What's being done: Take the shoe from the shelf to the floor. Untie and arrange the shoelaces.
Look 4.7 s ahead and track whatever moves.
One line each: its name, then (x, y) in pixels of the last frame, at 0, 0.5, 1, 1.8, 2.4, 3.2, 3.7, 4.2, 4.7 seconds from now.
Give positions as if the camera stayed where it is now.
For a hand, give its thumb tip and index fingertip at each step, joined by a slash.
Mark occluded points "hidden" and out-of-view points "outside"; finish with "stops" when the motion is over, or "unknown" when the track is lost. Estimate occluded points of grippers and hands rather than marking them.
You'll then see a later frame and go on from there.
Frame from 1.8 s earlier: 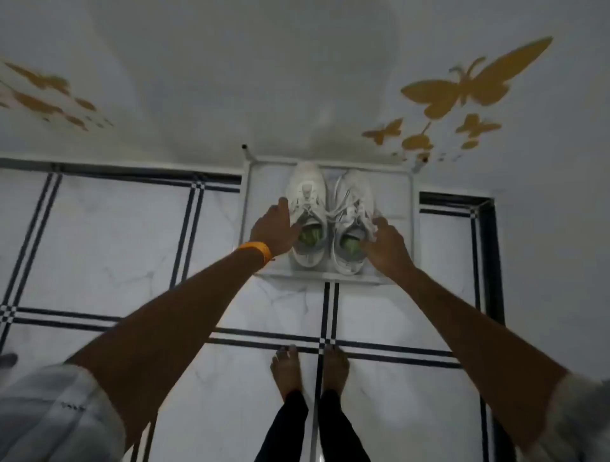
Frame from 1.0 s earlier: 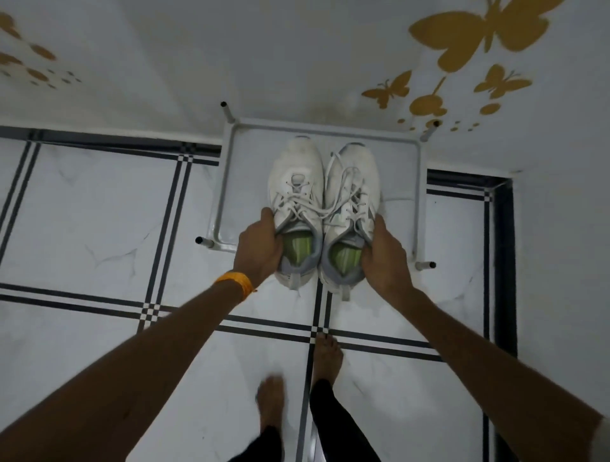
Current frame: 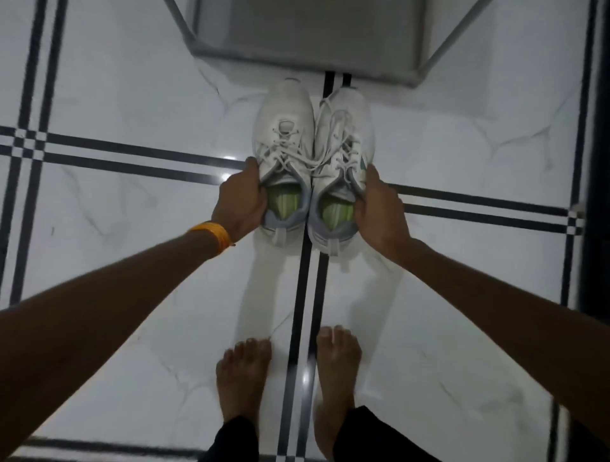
white sneaker with laces (left foot): (284, 162) (280, 174) (279, 184) (278, 187) (271, 206) (268, 217) (272, 210) (265, 224) (272, 209)
white sneaker with laces (right foot): (340, 171) (330, 177) (326, 197) stops
left hand: (262, 182)/(257, 171) (278, 180)/(257, 171) (271, 166)/(273, 160) (277, 179)/(265, 184) (253, 126)/(230, 145) (261, 90)/(221, 105) (307, 97)/(270, 121) (274, 117)/(278, 99) (294, 98)/(276, 95)
right hand: (359, 199)/(367, 167) (334, 200)/(358, 162) (305, 177)/(298, 173) (288, 187)/(303, 188) (310, 124)/(337, 143) (312, 92)/(344, 119) (316, 91)/(309, 61) (285, 46)/(280, 70) (320, 65)/(309, 58)

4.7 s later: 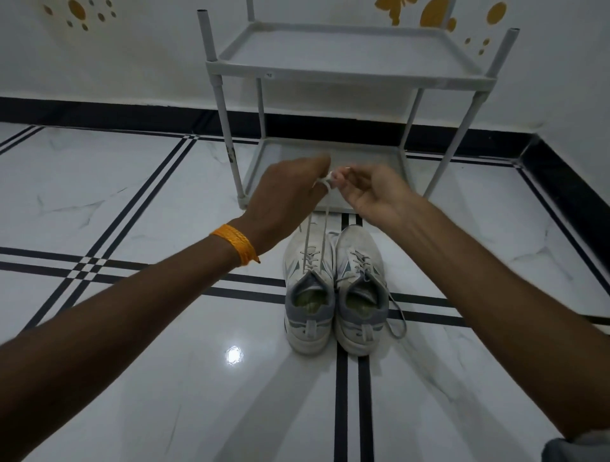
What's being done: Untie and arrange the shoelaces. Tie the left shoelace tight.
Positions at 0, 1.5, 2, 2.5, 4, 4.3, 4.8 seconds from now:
white sneaker with laces (left foot): (310, 288) (309, 289) (309, 288) (310, 288) (306, 295) stops
left hand: (333, 180)/(320, 178) (285, 177)/(275, 192) (288, 263)/(287, 253) (282, 272)/(278, 262) (278, 282)/(277, 284) (281, 283)/(279, 286) (289, 258)/(298, 272)
right hand: (348, 168)/(340, 165) (373, 187)/(363, 210) (347, 255)/(339, 238) (336, 247)/(338, 258) (327, 287)/(330, 293) (308, 269)/(301, 269) (307, 268)/(307, 264)

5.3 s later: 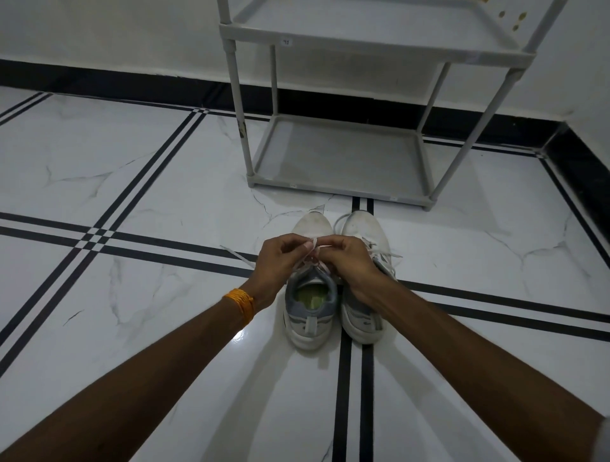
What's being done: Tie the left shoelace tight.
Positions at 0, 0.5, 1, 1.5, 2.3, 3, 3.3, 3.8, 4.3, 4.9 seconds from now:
left hand: (309, 243)/(314, 243) (312, 243)/(309, 241) (305, 241)/(307, 238) (315, 251)/(308, 241) (317, 244)/(307, 248) (316, 251)/(309, 242) (310, 248)/(309, 254) (313, 244)/(304, 247) (291, 241)/(282, 249) (294, 247)/(288, 248)
right hand: (316, 252)/(312, 245) (319, 251)/(308, 243) (317, 257)/(312, 245) (311, 256)/(307, 242) (317, 250)/(310, 253) (324, 253)/(317, 262) (315, 250)/(315, 247) (310, 253)/(317, 252) (335, 253)/(345, 265) (313, 272)/(313, 263)

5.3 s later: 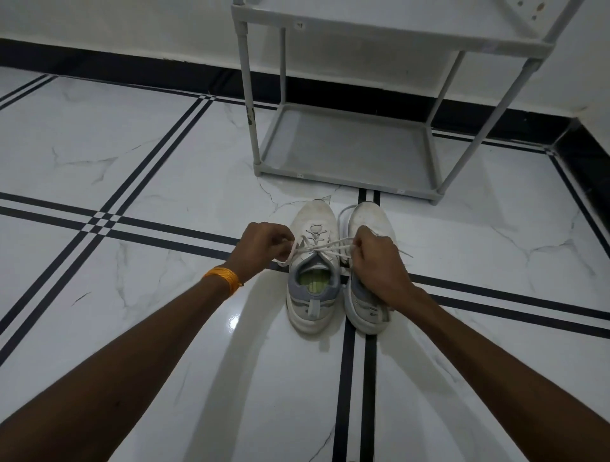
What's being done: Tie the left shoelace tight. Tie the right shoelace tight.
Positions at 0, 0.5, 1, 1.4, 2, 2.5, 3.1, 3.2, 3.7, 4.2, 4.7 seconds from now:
white sneaker with laces (left foot): (314, 267) (313, 266) (312, 266) (314, 268) (312, 269) (308, 270) (283, 274) (288, 269) stops
left hand: (291, 243)/(293, 243) (277, 241)/(272, 242) (268, 250)/(265, 248) (282, 230)/(287, 203) (298, 261)/(296, 251) (289, 259)/(281, 253) (315, 223)/(322, 211) (356, 244)/(365, 236) (364, 246)/(357, 254) (365, 270)/(351, 267) (401, 233)/(376, 243)
right hand: (355, 242)/(356, 244) (366, 243)/(368, 252) (372, 249)/(374, 259) (335, 241)/(339, 216) (335, 268)/(329, 255) (331, 271)/(328, 257) (384, 246)/(385, 234) (396, 256)/(396, 254) (398, 260)/(397, 264) (371, 272)/(391, 276) (408, 216)/(427, 234)

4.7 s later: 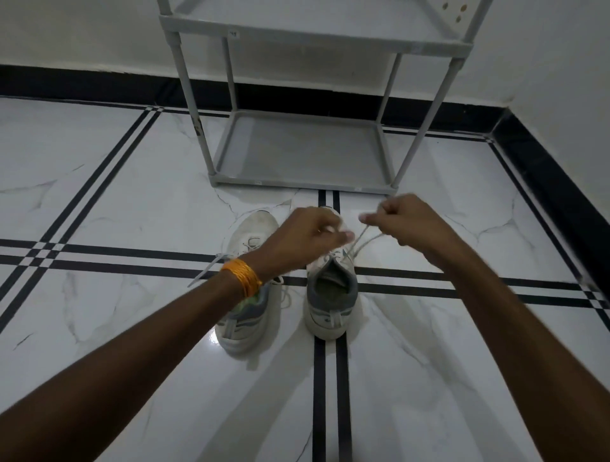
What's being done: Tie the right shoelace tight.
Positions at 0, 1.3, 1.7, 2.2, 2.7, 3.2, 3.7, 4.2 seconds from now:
left hand: (352, 233)/(330, 245) (350, 233)/(344, 203) (347, 194)/(337, 176) (339, 197)/(333, 199) (308, 193)/(311, 186) (296, 238)/(305, 224) (304, 268)/(311, 246) (307, 245)/(303, 257)
right hand: (359, 215)/(378, 230) (371, 165)/(374, 184) (369, 149)/(364, 152) (348, 194)/(345, 198) (381, 193)/(380, 205) (364, 254)/(366, 243) (354, 263)/(352, 268) (337, 249)/(338, 263)

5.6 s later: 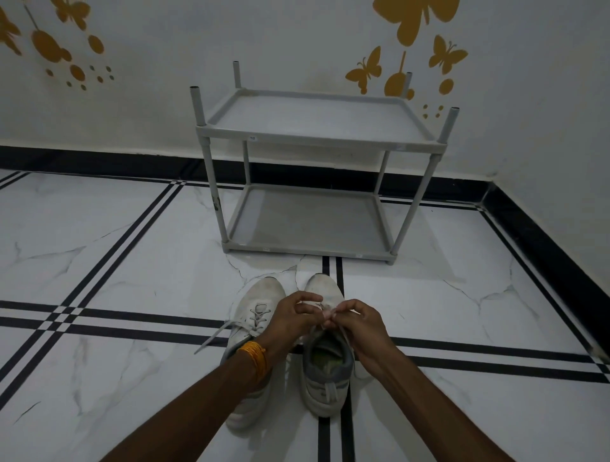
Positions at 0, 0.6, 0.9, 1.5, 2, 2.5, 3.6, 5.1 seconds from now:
left hand: (331, 313)/(322, 300) (330, 307)/(325, 306) (330, 314)/(329, 316) (323, 315)/(330, 321) (308, 301)/(306, 313) (304, 321)/(310, 320) (285, 306)/(282, 309) (323, 327)/(322, 319)
right hand: (330, 316)/(333, 310) (332, 315)/(330, 312) (331, 312)/(331, 317) (328, 316)/(332, 314) (352, 317)/(357, 325) (340, 327)/(339, 329) (371, 338)/(373, 359) (333, 329)/(336, 334)

